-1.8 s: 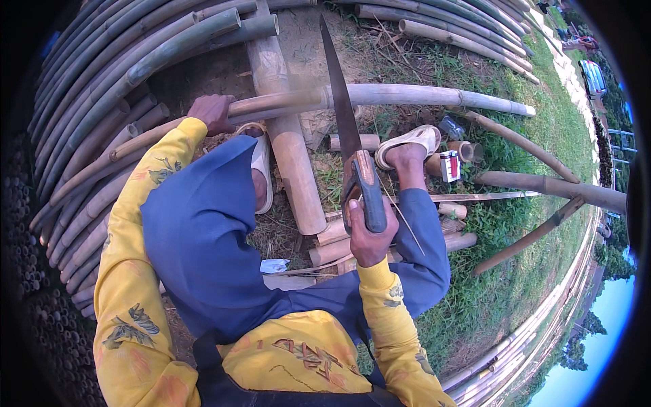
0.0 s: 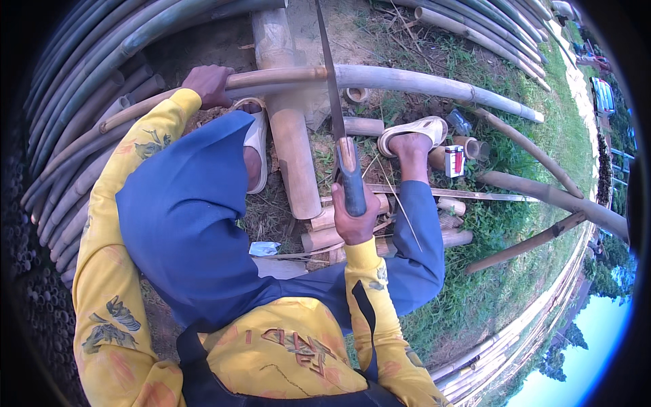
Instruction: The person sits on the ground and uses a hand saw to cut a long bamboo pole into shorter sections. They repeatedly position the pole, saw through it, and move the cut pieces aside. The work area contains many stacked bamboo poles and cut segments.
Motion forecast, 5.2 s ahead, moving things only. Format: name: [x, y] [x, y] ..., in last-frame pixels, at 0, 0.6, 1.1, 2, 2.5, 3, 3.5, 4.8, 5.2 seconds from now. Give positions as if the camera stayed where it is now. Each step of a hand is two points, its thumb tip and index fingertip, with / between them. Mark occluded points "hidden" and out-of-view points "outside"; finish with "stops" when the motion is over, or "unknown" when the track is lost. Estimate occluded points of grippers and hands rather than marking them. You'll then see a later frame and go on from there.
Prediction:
hand saw with orange and black handle: [338, 114] [334, 86] [335, 89] [337, 101] [339, 97] [335, 94] [342, 161] [339, 87] [336, 123]
thin split bamboo strip: [163, 100] [153, 94] [165, 59] stops
left hand: [225, 101]/[226, 81] [242, 76]/[229, 64] [275, 103]/[267, 72] [265, 92]/[268, 73] [264, 89]/[270, 71] [261, 87]/[266, 70] [260, 88]/[268, 68] [268, 89]/[279, 69] [262, 90]/[274, 73]
right hand: [334, 186]/[338, 184] [330, 156]/[337, 150] [333, 156]/[338, 154] [335, 177]/[340, 169] [337, 171]/[341, 163] [332, 161]/[341, 157] [339, 242]/[344, 232] [336, 168]/[340, 160] [338, 207]/[343, 198]

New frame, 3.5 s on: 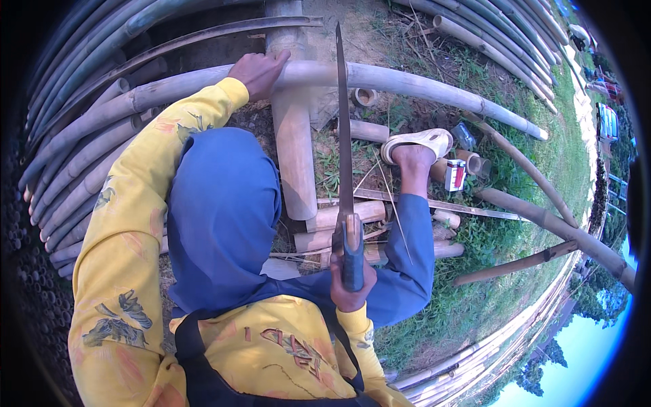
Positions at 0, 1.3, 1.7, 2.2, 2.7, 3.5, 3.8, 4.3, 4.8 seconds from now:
hand saw with orange and black handle: [346, 168] [352, 90] [344, 129] [349, 149] [345, 146] [343, 148] [350, 119] [353, 94] [345, 121]
long pale bamboo pole: [300, 73] [309, 73] [302, 76] [301, 77] [301, 77] [302, 79] [307, 77] [308, 75] [303, 57]
right hand: [334, 250]/[340, 241] [338, 174]/[343, 166] [337, 216]/[343, 207] [334, 226]/[340, 216] [334, 231]/[338, 225] [332, 233]/[336, 224] [339, 205]/[342, 201] [338, 178]/[343, 179] [335, 200]/[338, 197]

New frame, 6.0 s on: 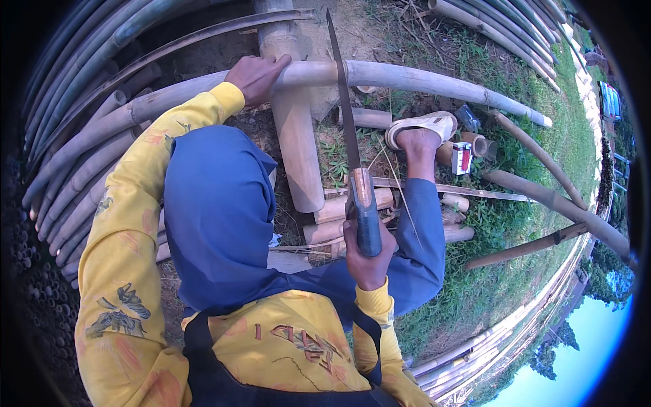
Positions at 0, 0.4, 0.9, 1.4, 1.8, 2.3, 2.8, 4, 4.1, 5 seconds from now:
hand saw with orange and black handle: [350, 134] [353, 139] [378, 155] [342, 136] [341, 146] [345, 145] [346, 139] [368, 140] [357, 135] [352, 141]
long pale bamboo pole: [300, 73] [300, 77] [302, 47] [292, 64] [294, 69] [298, 72] [297, 69] [300, 61] [291, 61] [293, 63]
left hand: [270, 86]/[280, 67] [271, 93]/[281, 68] [267, 69]/[283, 35] [267, 76]/[280, 45] [269, 74]/[282, 45] [274, 71]/[284, 50] [273, 70]/[278, 50] [278, 75]/[285, 46] [270, 76]/[277, 46] [271, 74]/[287, 44]
right hand: [348, 229]/[355, 215] [348, 230]/[356, 223] [360, 258]/[371, 246] [335, 235]/[343, 223] [336, 245]/[344, 240] [341, 243]/[351, 232] [338, 238]/[346, 234] [359, 243]/[367, 238] [354, 238]/[362, 233] [344, 243]/[352, 229]

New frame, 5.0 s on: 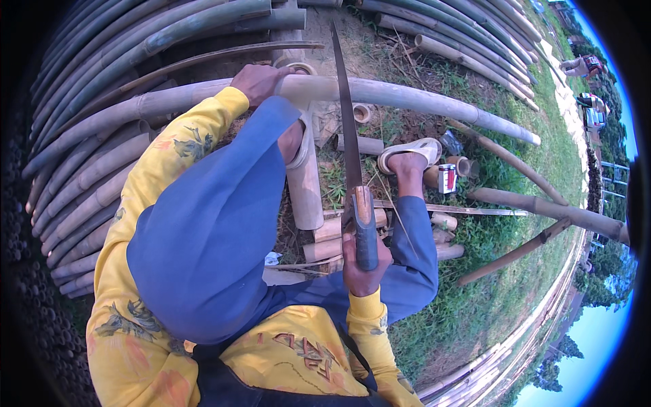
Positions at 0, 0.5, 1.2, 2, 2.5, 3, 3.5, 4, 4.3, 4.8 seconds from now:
hand saw with orange and black handle: [352, 150] [349, 149] [346, 169] [342, 179] [341, 175] [342, 184] [340, 177] [341, 176] [344, 96] [337, 110]
left hand: [281, 96]/[295, 70] [281, 92]/[296, 71] [279, 95]/[295, 71] [279, 97]/[291, 70] [276, 103]/[289, 74] [268, 107]/[290, 74] [269, 108]/[288, 75] [269, 107]/[290, 75] [269, 105]/[280, 76] [264, 85]/[267, 74]
right hand: [346, 240]/[353, 227] [342, 242]/[347, 229] [339, 257]/[342, 248] [333, 264]/[337, 256] [335, 257]/[337, 251] [328, 262]/[333, 253] [331, 254]/[337, 243] [333, 260]/[336, 252] [337, 176]/[343, 169] [329, 197]/[334, 189]

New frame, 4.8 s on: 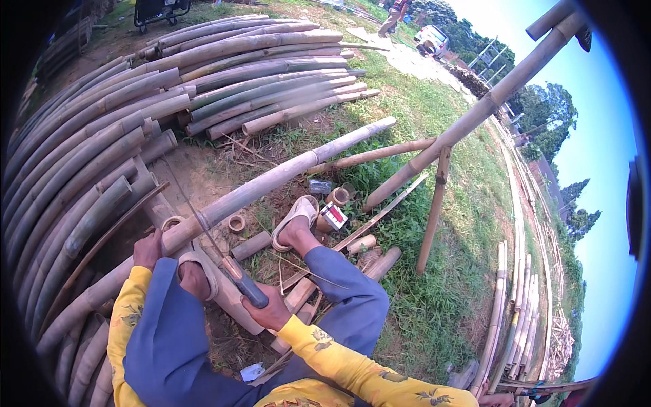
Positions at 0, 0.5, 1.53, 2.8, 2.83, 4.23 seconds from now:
hand saw with orange and black handle: [210, 238] [212, 233] [212, 234] [218, 256] [219, 248] [228, 265]
left hand: [162, 245]/[159, 235] [167, 252]/[163, 233] [165, 253]/[161, 233] [167, 257]/[162, 235] stops
right hand: [246, 300]/[246, 292] [244, 296]/[247, 291] [246, 298]/[247, 292] [265, 327]/[262, 315] [255, 313]/[254, 303] [270, 333]/[268, 322]

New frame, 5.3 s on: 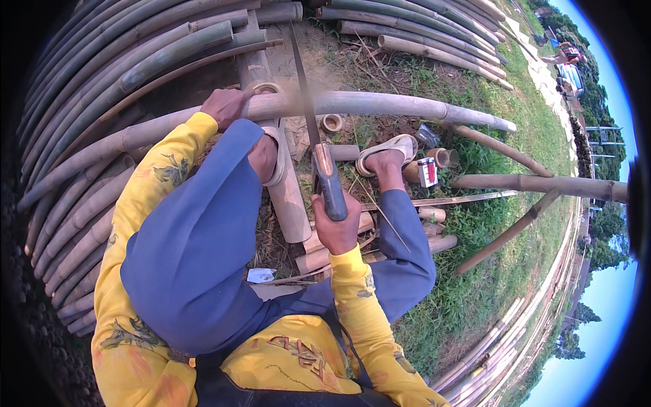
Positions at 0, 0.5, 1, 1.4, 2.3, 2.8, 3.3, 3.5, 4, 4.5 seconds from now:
hand saw with orange and black handle: [312, 122] [310, 127] [329, 128] [318, 114] [315, 144] [314, 163] [321, 157] [319, 156] [321, 159] [391, 179]
long pale bamboo pole: [271, 106] [265, 105] [289, 112] [266, 111] [265, 113] [269, 112] [272, 114] [273, 113] [274, 114] [267, 109]
right hand: [317, 207]/[322, 209] [327, 215]/[331, 216] [320, 206]/[325, 203] [319, 205]/[325, 199] [316, 242]/[321, 232] [320, 245]/[325, 238] [330, 241]/[337, 233] [327, 241]/[333, 233] [332, 244]/[340, 235] [388, 283]/[395, 281]

